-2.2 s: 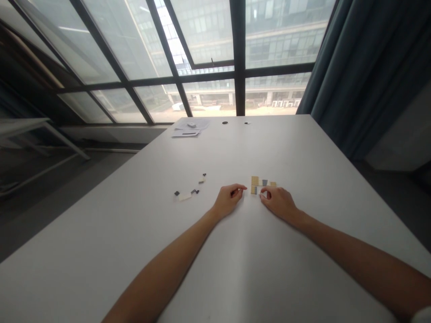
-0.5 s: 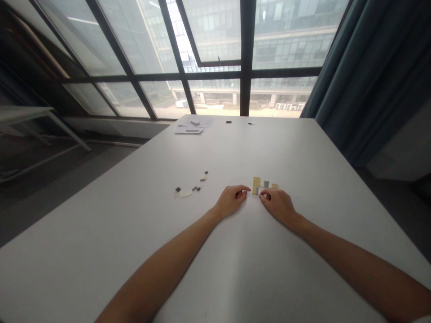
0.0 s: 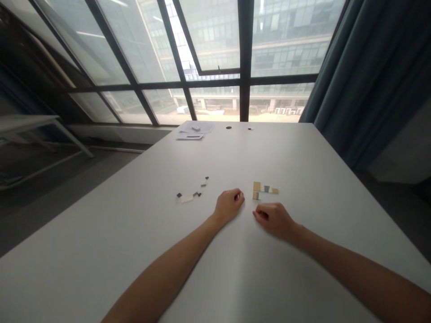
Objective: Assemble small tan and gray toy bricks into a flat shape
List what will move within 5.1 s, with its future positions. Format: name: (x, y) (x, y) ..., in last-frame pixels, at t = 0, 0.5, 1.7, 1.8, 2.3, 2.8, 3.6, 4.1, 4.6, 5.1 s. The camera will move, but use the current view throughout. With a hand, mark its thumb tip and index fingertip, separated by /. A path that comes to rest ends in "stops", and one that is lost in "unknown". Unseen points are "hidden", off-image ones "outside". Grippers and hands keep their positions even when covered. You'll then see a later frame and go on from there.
white rectangular toy brick: (187, 198) (187, 198) (187, 198) (187, 198) (187, 200) (187, 202) (214, 199) (251, 207) (252, 208) (256, 198)
left hand: (241, 194)/(242, 201) (242, 197)/(241, 203) (242, 197)/(242, 202) (241, 197)/(242, 202) (208, 188)/(207, 181) (189, 204)/(187, 198) (209, 201)/(209, 200) (252, 210)/(245, 210) (255, 210)/(246, 211) (253, 205)/(252, 190)
right hand: (256, 212)/(263, 220) (253, 230)/(260, 234) (254, 229)/(260, 233) (254, 229)/(259, 233) (252, 230)/(259, 233) (254, 229)/(262, 233) (253, 223)/(252, 225) (251, 215)/(251, 205) (253, 212)/(251, 204) (259, 205)/(258, 196)

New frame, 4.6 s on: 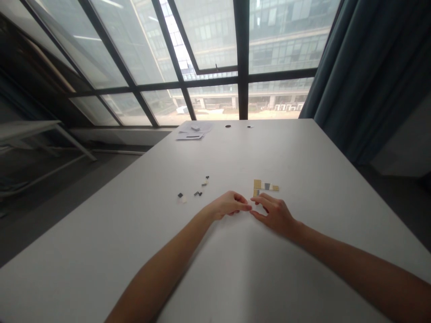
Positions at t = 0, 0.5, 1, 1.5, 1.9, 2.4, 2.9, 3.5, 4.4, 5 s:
white rectangular toy brick: (252, 205) (256, 196) (254, 200) stops
left hand: (255, 208)/(247, 209) (253, 203)/(252, 188) (254, 207)/(254, 196) stops
right hand: (254, 210)/(251, 202) (259, 203)/(258, 194) (257, 207)/(256, 198) (259, 210)/(257, 202) stops

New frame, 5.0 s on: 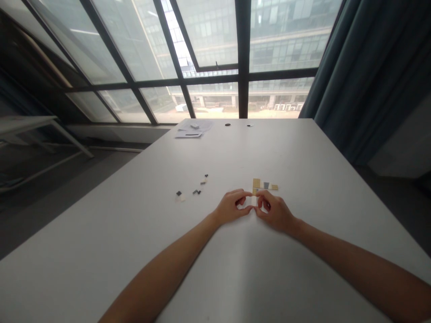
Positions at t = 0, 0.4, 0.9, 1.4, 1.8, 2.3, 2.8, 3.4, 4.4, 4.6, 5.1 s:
left hand: (252, 207)/(254, 197) (252, 207)/(254, 197) (252, 208)/(253, 198) (252, 207)/(254, 197) (251, 209)/(253, 200) (251, 209)/(251, 201) (249, 209)/(249, 203) (250, 206)/(250, 201) (252, 205)/(251, 202) (252, 205)/(251, 201) (244, 195)/(240, 205)
right hand: (257, 208)/(257, 199) (257, 208)/(257, 199) (257, 209)/(256, 200) (257, 208)/(257, 200) (261, 200)/(264, 205) (261, 203)/(268, 212) (257, 209)/(258, 207) (257, 206)/(257, 205) (257, 205)/(257, 205) (257, 205)/(258, 206) (253, 231)/(257, 235)

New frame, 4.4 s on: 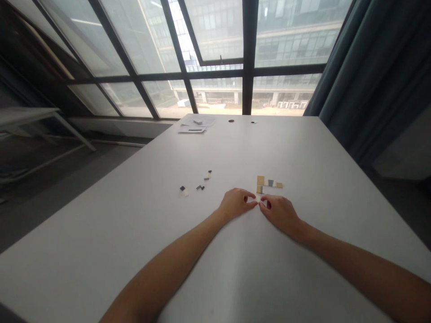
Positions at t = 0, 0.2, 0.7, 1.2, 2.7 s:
left hand: (256, 202)/(255, 199) (256, 202)/(255, 198) (248, 192)/(243, 201) (248, 193)/(244, 201) (207, 175)/(205, 170)
right hand: (261, 202)/(261, 202) (261, 202)/(261, 204) (256, 228)/(261, 232) stops

